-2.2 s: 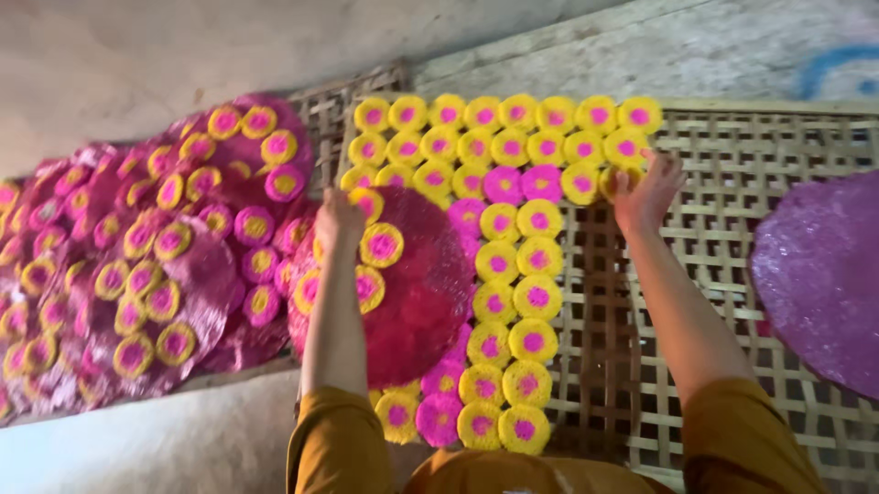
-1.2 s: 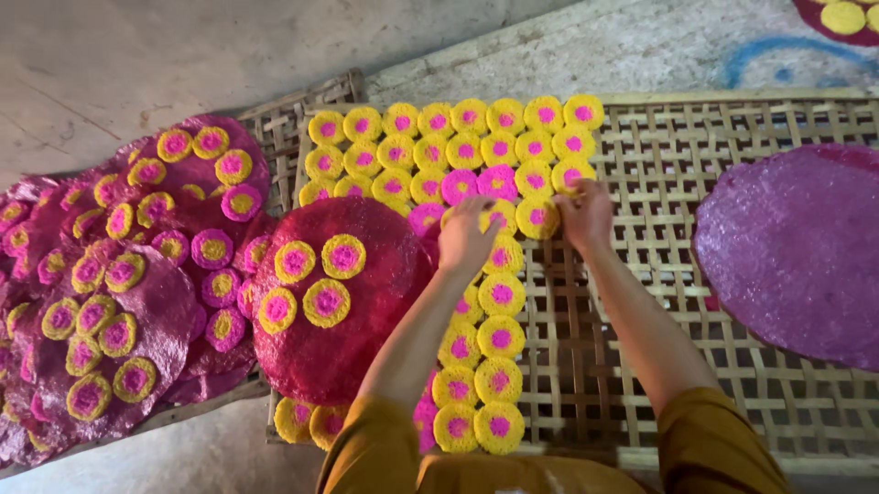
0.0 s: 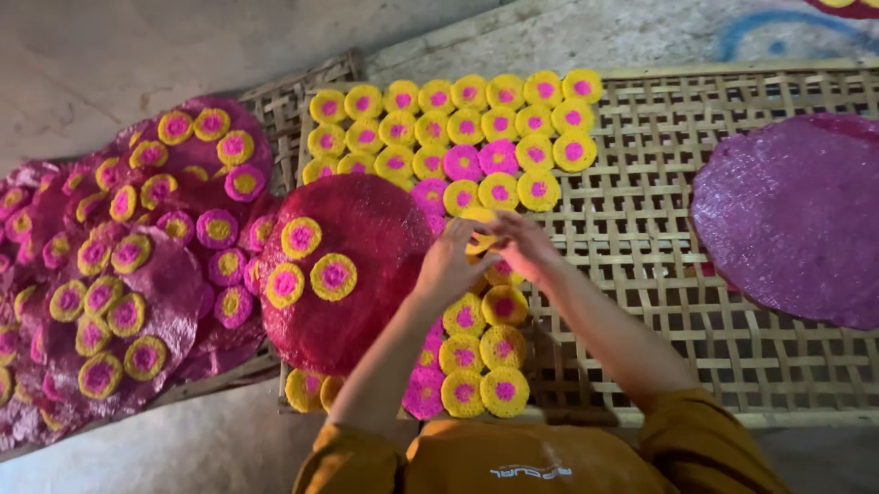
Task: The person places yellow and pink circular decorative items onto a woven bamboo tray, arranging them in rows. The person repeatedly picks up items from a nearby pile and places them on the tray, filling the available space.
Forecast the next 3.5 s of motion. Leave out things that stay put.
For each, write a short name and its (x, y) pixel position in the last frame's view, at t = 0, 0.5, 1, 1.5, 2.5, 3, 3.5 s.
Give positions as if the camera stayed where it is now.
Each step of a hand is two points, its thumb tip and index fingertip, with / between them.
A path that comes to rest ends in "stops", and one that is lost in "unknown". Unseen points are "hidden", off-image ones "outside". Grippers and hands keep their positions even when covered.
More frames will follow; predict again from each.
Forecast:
yellow disc with pink center: (479, 231) (582, 184) stops
yellow disc with pink center: (332, 276) (340, 268) (350, 274) (479, 254) (542, 213) stops
yellow disc with pink center: (284, 284) (284, 284) (284, 284) (284, 284) (478, 266) (582, 203) (578, 217)
yellow disc with pink center: (301, 237) (301, 237) (301, 237) (301, 237) (301, 237) (306, 216) (471, 228)
left hand: (486, 255)/(476, 234) (356, 279)/(339, 260) (358, 274)/(339, 257) (418, 276)/(396, 255) (463, 253)/(462, 242) (317, 221)/(303, 212) (442, 234)/(446, 233)
right hand: (502, 221)/(495, 214) (592, 179)/(598, 164) (518, 229)/(521, 215) (495, 251)/(491, 242) (511, 250)/(500, 235) (588, 198)/(595, 183) (538, 233)/(531, 219)

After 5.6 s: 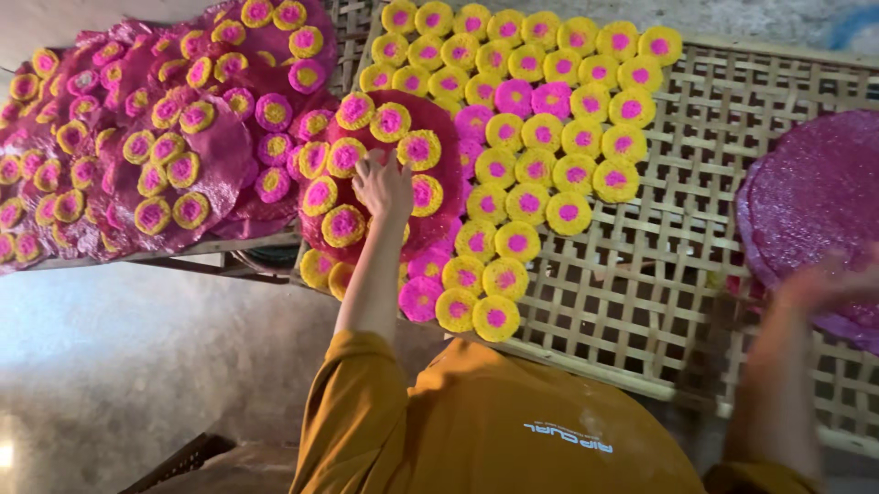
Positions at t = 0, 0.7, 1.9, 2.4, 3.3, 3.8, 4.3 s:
red round mat: (382, 178) (423, 167) stops
yellow disc with pink center: (419, 150) (593, 239) stops
yellow disc with pink center: (422, 195) (443, 195) (581, 277) (575, 281) stops
yellow disc with pink center: hidden (405, 236) (415, 220) (554, 303) (552, 315) stops
yellow disc with pink center: (343, 225) (343, 225) (343, 225) (343, 225) (531, 265) (637, 228) (613, 224)
yellow disc with pink center: hidden (408, 176) (408, 176) (408, 176) (408, 176) (408, 176) (374, 169)
left hand: (408, 167)/(393, 158) (477, 207)/(472, 179) (404, 219)/(405, 195) (521, 302)/(522, 274) (521, 267)/(505, 240) (622, 211)/(625, 198) (400, 186)/(394, 162)

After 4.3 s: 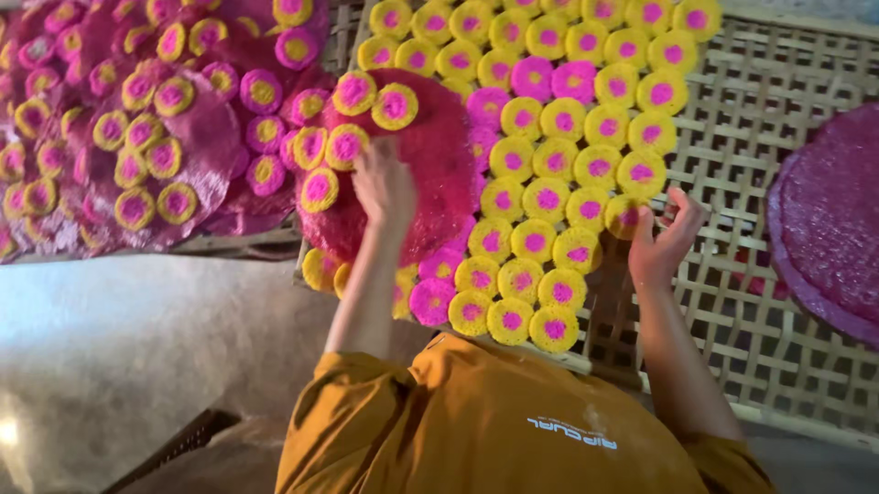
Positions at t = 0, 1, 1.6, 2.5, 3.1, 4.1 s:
red round mat: (387, 172) (387, 172) (387, 172) (387, 172) (404, 176) (436, 199)
yellow disc with pink center: (628, 217) (628, 197) stops
yellow disc with pink center: (380, 158) (615, 250) (623, 236) stops
yellow disc with pink center: (394, 106) (394, 106) (381, 97) (632, 266) (614, 277) (617, 271)
yellow disc with pink center: (353, 92) (353, 92) (353, 92) (353, 92) (353, 92) (639, 277)
left hand: (406, 171)/(400, 146) (593, 240)/(591, 229) (414, 121)/(411, 98) (482, 217)/(459, 170) (459, 220)/(462, 208) (501, 227)/(497, 195)
right hand: (640, 207)/(665, 191) (615, 246)/(624, 228) (613, 253)/(631, 235) (633, 266)/(638, 252) (632, 275)/(655, 258) (648, 289)/(652, 271)

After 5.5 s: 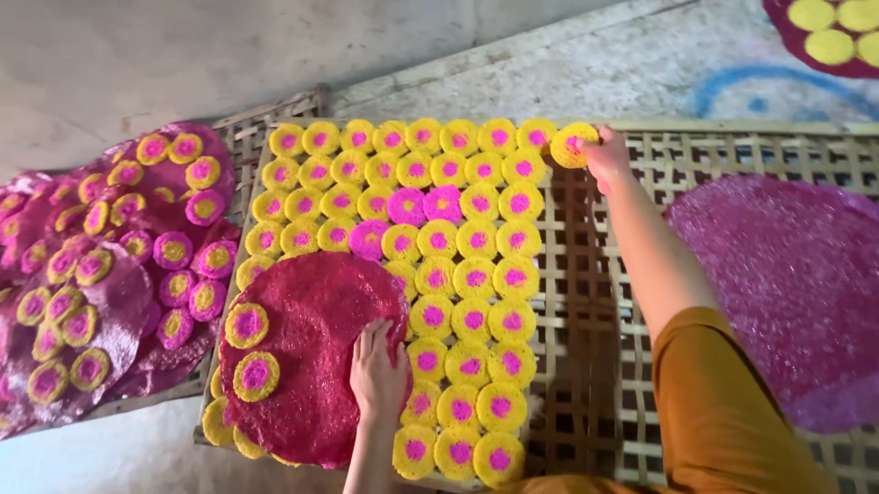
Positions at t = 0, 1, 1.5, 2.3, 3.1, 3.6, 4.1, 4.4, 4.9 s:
red round mat: (316, 357) (488, 353) (488, 353) (488, 353) (500, 350) (587, 279) (738, 267) (740, 260) (767, 277)
stack of purple round mats: (786, 305) (786, 305) (786, 305) (786, 305) (786, 305) (786, 305) (745, 274) (735, 263) (759, 278)
yellow disc with pink center: (247, 325) (422, 313) (594, 139) (602, 128) stops
yellow disc with pink center: (255, 376) (422, 363) (413, 367) (522, 225) (644, 127) stops
left hand: (398, 345)/(385, 323) (424, 367)/(409, 345) (412, 363)/(398, 349) (525, 240)/(506, 232) (533, 279)/(540, 252) (552, 271)/(541, 238) (490, 321)/(485, 297) (480, 325)/(474, 302) (481, 337)/(473, 314)
right hand: (576, 145)/(580, 135) (434, 333)/(420, 323) (595, 138)/(599, 130) (557, 183)/(530, 217) (639, 126)/(653, 103) (669, 220)/(663, 216) (815, 274)/outside (835, 261)/(877, 263) (854, 278)/outside

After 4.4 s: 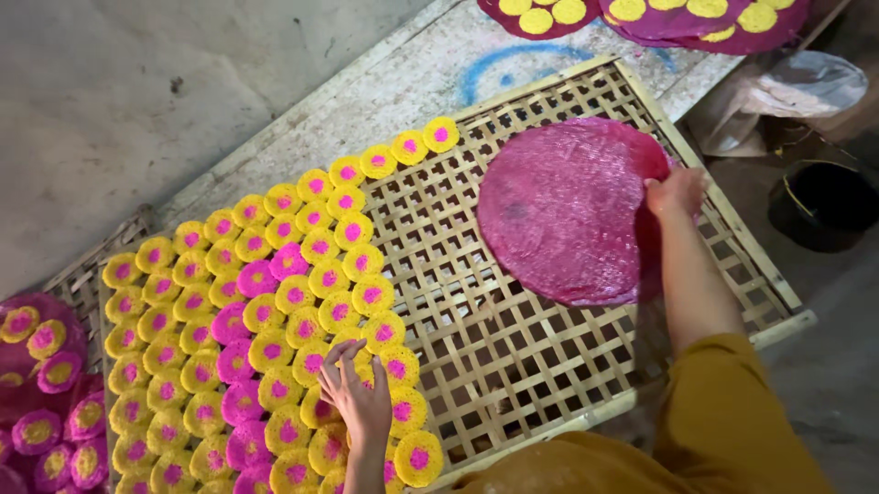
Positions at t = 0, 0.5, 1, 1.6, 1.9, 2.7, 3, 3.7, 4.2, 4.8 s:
red round mat: (577, 211) (603, 216) (603, 223) (622, 33) (605, 126) hidden hidden hidden hidden hidden
stack of purple round mats: (582, 214) (606, 218) (606, 223) (626, 37) (608, 127) hidden hidden hidden hidden hidden
bunch of pink mats with discs: outside outside outside outside outside outside outside outside (92, 443) (131, 438)
left hand: (378, 362)/(363, 344) (381, 373)/(364, 355) (379, 379)/(364, 361) (367, 383)/(353, 364) (368, 389)/(356, 372) outside outside outside outside (66, 480)/(67, 480)
right hand: (642, 184)/(669, 174) (660, 191)/(722, 185) (655, 200)/(671, 184) (685, 18)/(718, 6) (689, 121)/(729, 129) (244, 467)/(234, 444) outside (40, 423)/(46, 416) (161, 343)/(168, 332) (182, 342)/(190, 333)

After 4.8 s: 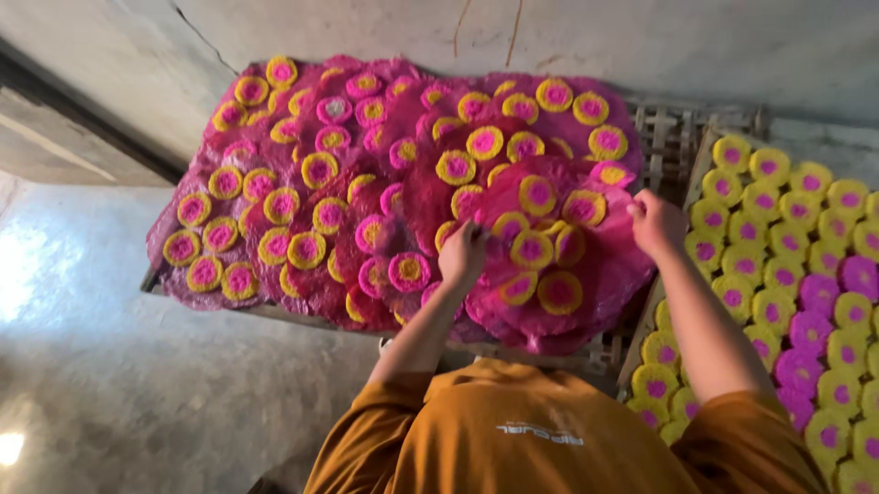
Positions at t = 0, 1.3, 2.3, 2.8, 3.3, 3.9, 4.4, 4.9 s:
bunch of pink mats with discs: (556, 250) (559, 220) (811, 338) (779, 378) (842, 377) stops
yellow disc with pink center: hidden hidden (871, 330) (871, 330) outside outside outside outside
yellow disc with pink center: hidden hidden (814, 280) (814, 280) (814, 280) (821, 284) outside outside
yellow disc with pink center: hidden hidden hidden hidden hidden hidden (816, 335) (763, 334)
left hand: (485, 234)/(477, 232) (483, 206)/(471, 184) (729, 238)/(739, 220) (698, 272)/(686, 254) (751, 294)/(731, 268) (771, 275)/(749, 252) outside (726, 316)/(717, 287)
right hand: (626, 206)/(634, 203) (647, 188)/(654, 183) outside outside (829, 338)/(829, 324) outside outside outside

